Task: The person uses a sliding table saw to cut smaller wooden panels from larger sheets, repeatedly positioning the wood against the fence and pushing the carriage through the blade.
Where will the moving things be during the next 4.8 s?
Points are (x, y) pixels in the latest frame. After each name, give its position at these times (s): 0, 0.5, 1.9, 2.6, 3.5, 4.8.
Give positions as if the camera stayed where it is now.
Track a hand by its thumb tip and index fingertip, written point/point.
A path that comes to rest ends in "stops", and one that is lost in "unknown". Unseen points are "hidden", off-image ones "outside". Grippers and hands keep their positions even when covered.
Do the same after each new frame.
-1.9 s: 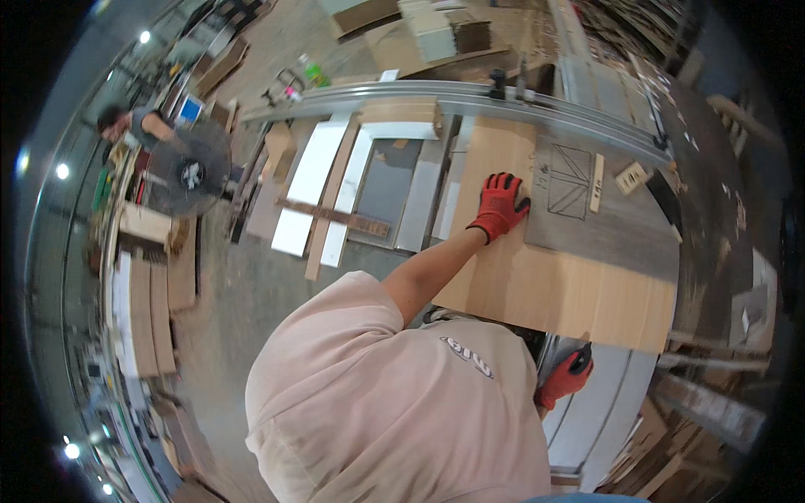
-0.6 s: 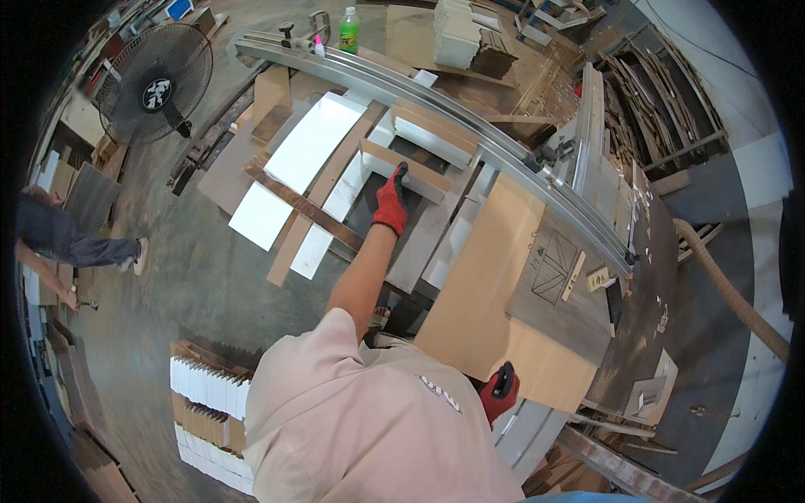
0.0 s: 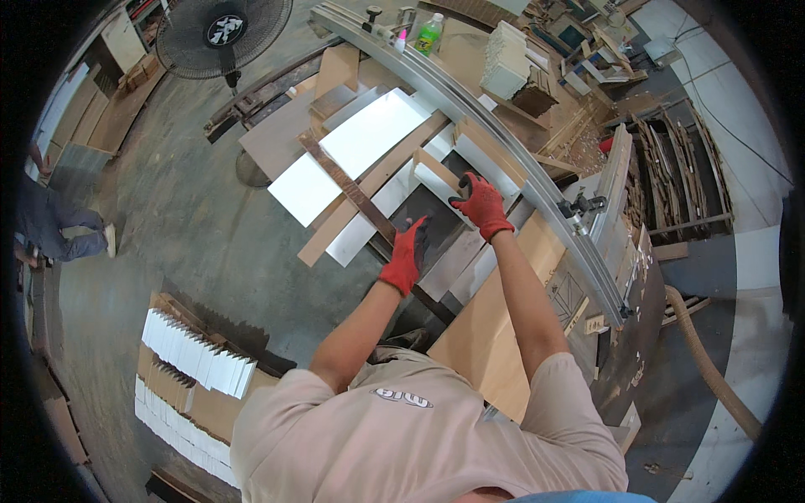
white-faced wooden strip: (448, 180) (470, 179) (555, 371) (583, 354) stops
sliding saw carriage with fence and jig board: (560, 321) (560, 321) (560, 321) (560, 321) (560, 321) (518, 318)
left hand: (417, 223)/(423, 219) (414, 229)/(402, 211) (573, 350)/(582, 323) (573, 358)/(585, 353) (577, 354)/(588, 348) (579, 249)/(586, 228)
right hand: (455, 202)/(467, 184) (479, 196)/(481, 187) (551, 382)/(555, 373) (571, 366)/(587, 362) (582, 373)/(595, 374) (582, 353)/(584, 351)

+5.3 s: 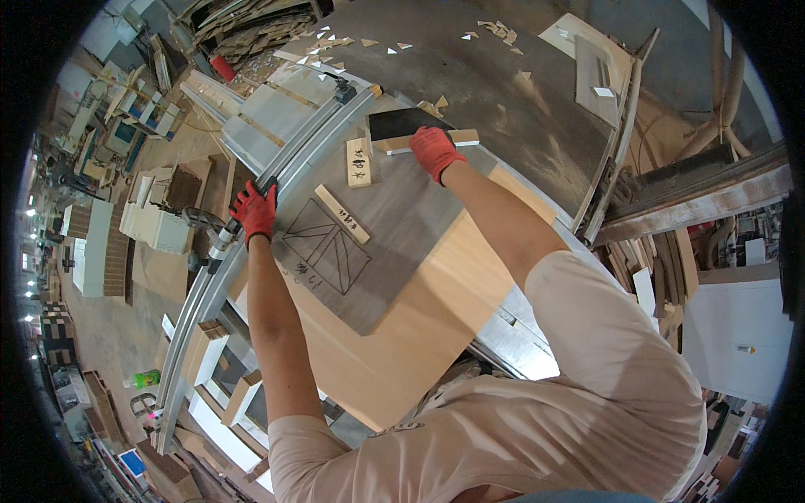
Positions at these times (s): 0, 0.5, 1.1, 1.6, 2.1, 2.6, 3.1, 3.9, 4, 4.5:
white-faced wooden strip: (428, 142) (422, 142) (413, 145) (416, 143) (423, 142) (420, 141) (416, 151) (575, 300) (606, 338) (609, 361)
sliding saw carriage with fence and jig board: (362, 279) (352, 280) (341, 280) (334, 273) (355, 274) (364, 275) (357, 286) stops
left hand: (273, 188)/(246, 183) (266, 189)/(241, 183) (260, 192)/(234, 186) (257, 188)/(233, 183) (269, 191)/(244, 182) (275, 194)/(247, 182) (343, 317)/(304, 309) (368, 308)/(332, 302) stops
right hand: (419, 146)/(419, 144) (414, 147)/(413, 145) (406, 149)/(406, 142) (405, 145)/(406, 137) (418, 148)/(418, 142) (457, 149)/(471, 121) (453, 164)/(461, 127) (566, 323)/(579, 316) (588, 348)/(601, 345) (599, 367)/(604, 363)

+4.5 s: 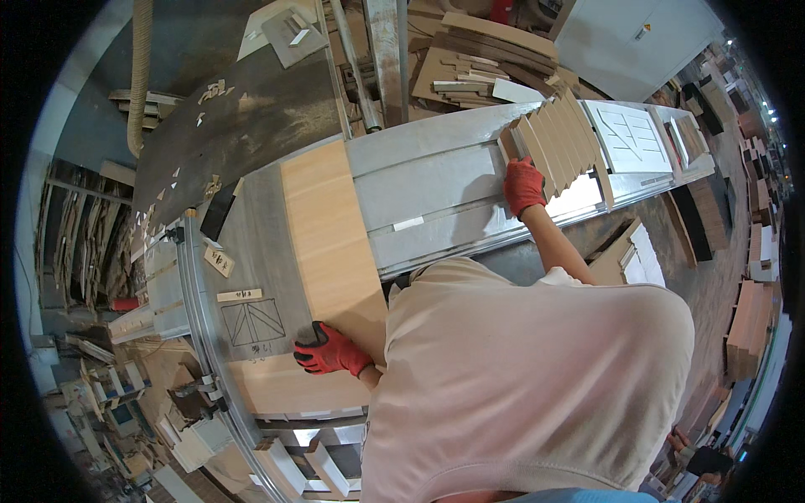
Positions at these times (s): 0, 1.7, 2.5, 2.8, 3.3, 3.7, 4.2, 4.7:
white-faced wooden strip: hidden hidden (323, 396) (340, 397) (347, 408) (349, 399) (337, 353) (264, 227)
left hand: (318, 325)/(293, 343) (324, 454)/(314, 455) (315, 402)/(317, 401) (341, 404)/(329, 409) (345, 407)/(333, 417) (345, 400)/(336, 434) (324, 359)/(307, 383) (298, 262)/(275, 262)
right hand: (512, 174)/(513, 167) (359, 297)/(348, 300) (341, 397)/(316, 406) (351, 374)/(341, 372) (369, 370)/(351, 377) (369, 364)/(353, 370) (355, 334)/(342, 334) (291, 211)/(271, 202)

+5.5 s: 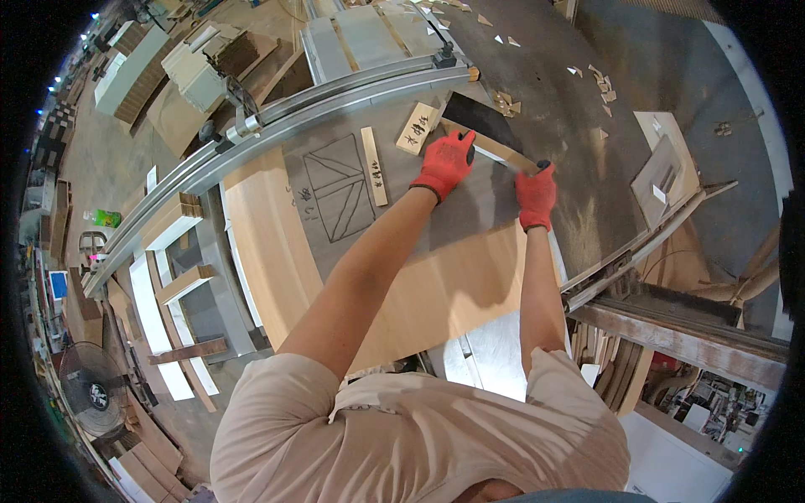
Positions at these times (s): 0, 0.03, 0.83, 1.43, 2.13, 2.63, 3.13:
sliding saw carriage with fence and jig board: (361, 236) (361, 236) (361, 236) (362, 235) (357, 228) (353, 226) (346, 222)
left hand: (471, 158)/(472, 136) (471, 157)/(472, 136) (393, 99)/(382, 80) (324, 109)/(298, 85) (322, 105)/(296, 81) (318, 104)/(295, 79) (312, 99)/(291, 77)
right hand: (519, 172)/(548, 163) (518, 171)/(547, 162) (479, 148)/(480, 142) (476, 146)/(480, 137) (471, 145)/(473, 141) (468, 143)/(469, 140) (466, 137)/(472, 129)

